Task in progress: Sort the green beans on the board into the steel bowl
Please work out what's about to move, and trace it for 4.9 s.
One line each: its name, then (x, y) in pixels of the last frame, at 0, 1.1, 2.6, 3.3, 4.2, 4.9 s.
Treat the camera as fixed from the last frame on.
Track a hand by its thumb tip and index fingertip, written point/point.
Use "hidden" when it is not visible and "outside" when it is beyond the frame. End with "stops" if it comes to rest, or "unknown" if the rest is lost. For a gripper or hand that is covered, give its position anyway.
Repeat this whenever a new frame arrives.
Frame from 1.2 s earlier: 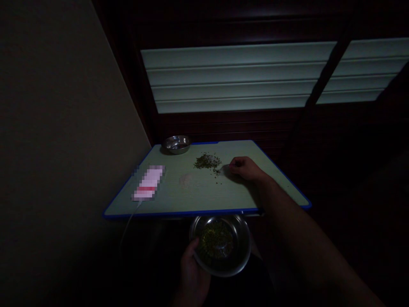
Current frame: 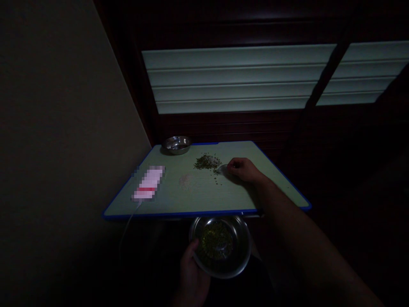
small clear plastic scraper: (222, 170) (221, 171) (221, 170) (219, 171) (214, 188) (214, 205)
right hand: (227, 169)/(229, 170) (225, 170)/(227, 170) (226, 168)/(227, 169) (224, 173)/(225, 172) (219, 188)/(223, 187) (222, 208)/(224, 206)

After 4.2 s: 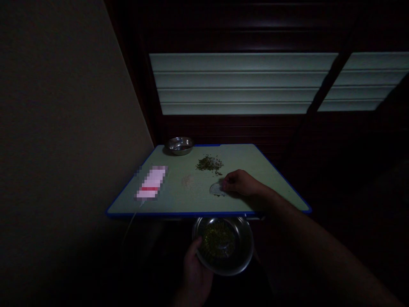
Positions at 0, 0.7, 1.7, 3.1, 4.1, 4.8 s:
small clear plastic scraper: (216, 189) (216, 206) (208, 196) (220, 176) (228, 174) (228, 175)
right hand: (221, 189)/(225, 188) (224, 209)/(225, 207) (218, 193)/(220, 193) (228, 174)/(226, 175) (235, 172)/(235, 174) (235, 171)/(235, 173)

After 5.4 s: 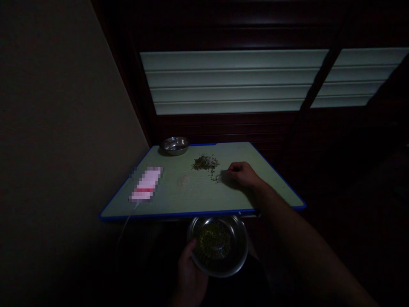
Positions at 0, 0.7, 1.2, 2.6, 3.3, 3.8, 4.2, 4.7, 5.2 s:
right hand: (228, 173)/(229, 175) (227, 172)/(229, 174) (230, 171)/(231, 172) (226, 172)/(228, 175) (224, 173)/(225, 175) (223, 173)/(225, 175) (221, 175)/(223, 177) (220, 176)/(224, 178) (227, 172)/(228, 174)

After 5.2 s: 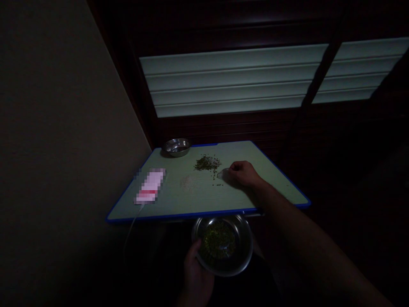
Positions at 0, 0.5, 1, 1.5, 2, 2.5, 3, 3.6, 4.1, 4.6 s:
small clear plastic scraper: (222, 175) (223, 173) (224, 173) (223, 174) (221, 174) (220, 175) (221, 175) (220, 175) (214, 178) hidden
right hand: (229, 171)/(230, 174) (227, 171)/(228, 173) (230, 171)/(230, 173) (228, 171)/(229, 173) (226, 172)/(227, 174) (226, 172)/(227, 174) (226, 173)/(227, 175) (223, 172)/(223, 174) (220, 176)/(220, 176) unknown

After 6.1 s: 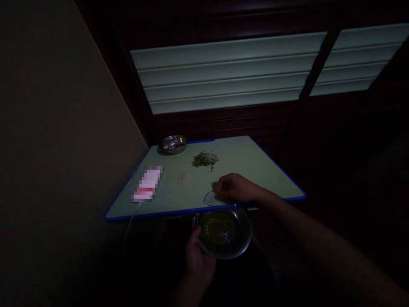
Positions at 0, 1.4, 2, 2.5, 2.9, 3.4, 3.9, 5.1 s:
small clear plastic scraper: (211, 199) (224, 166) (213, 164) (209, 171) (217, 168) (215, 171) stops
left hand: (202, 225)/(204, 214) (204, 228)/(207, 219) (203, 229)/(207, 222) stops
right hand: (219, 198)/(218, 194) (226, 164)/(227, 165) (217, 163)/(215, 164) (214, 169)/(213, 170) (219, 164)/(222, 167) (217, 170)/(220, 172) stops

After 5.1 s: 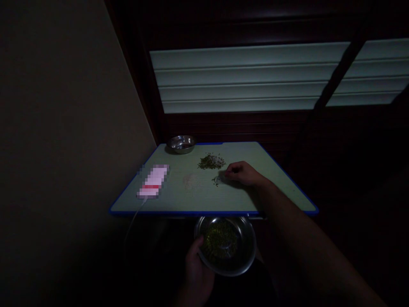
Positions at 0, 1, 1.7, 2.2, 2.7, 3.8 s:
small clear plastic scraper: (222, 176) (223, 176) (221, 175) (220, 174) (214, 177) (212, 184)
right hand: (225, 176)/(228, 177) (225, 176)/(228, 177) (225, 173)/(229, 175) (221, 174)/(224, 176) (218, 174)/(221, 176) (215, 182)/(216, 181)

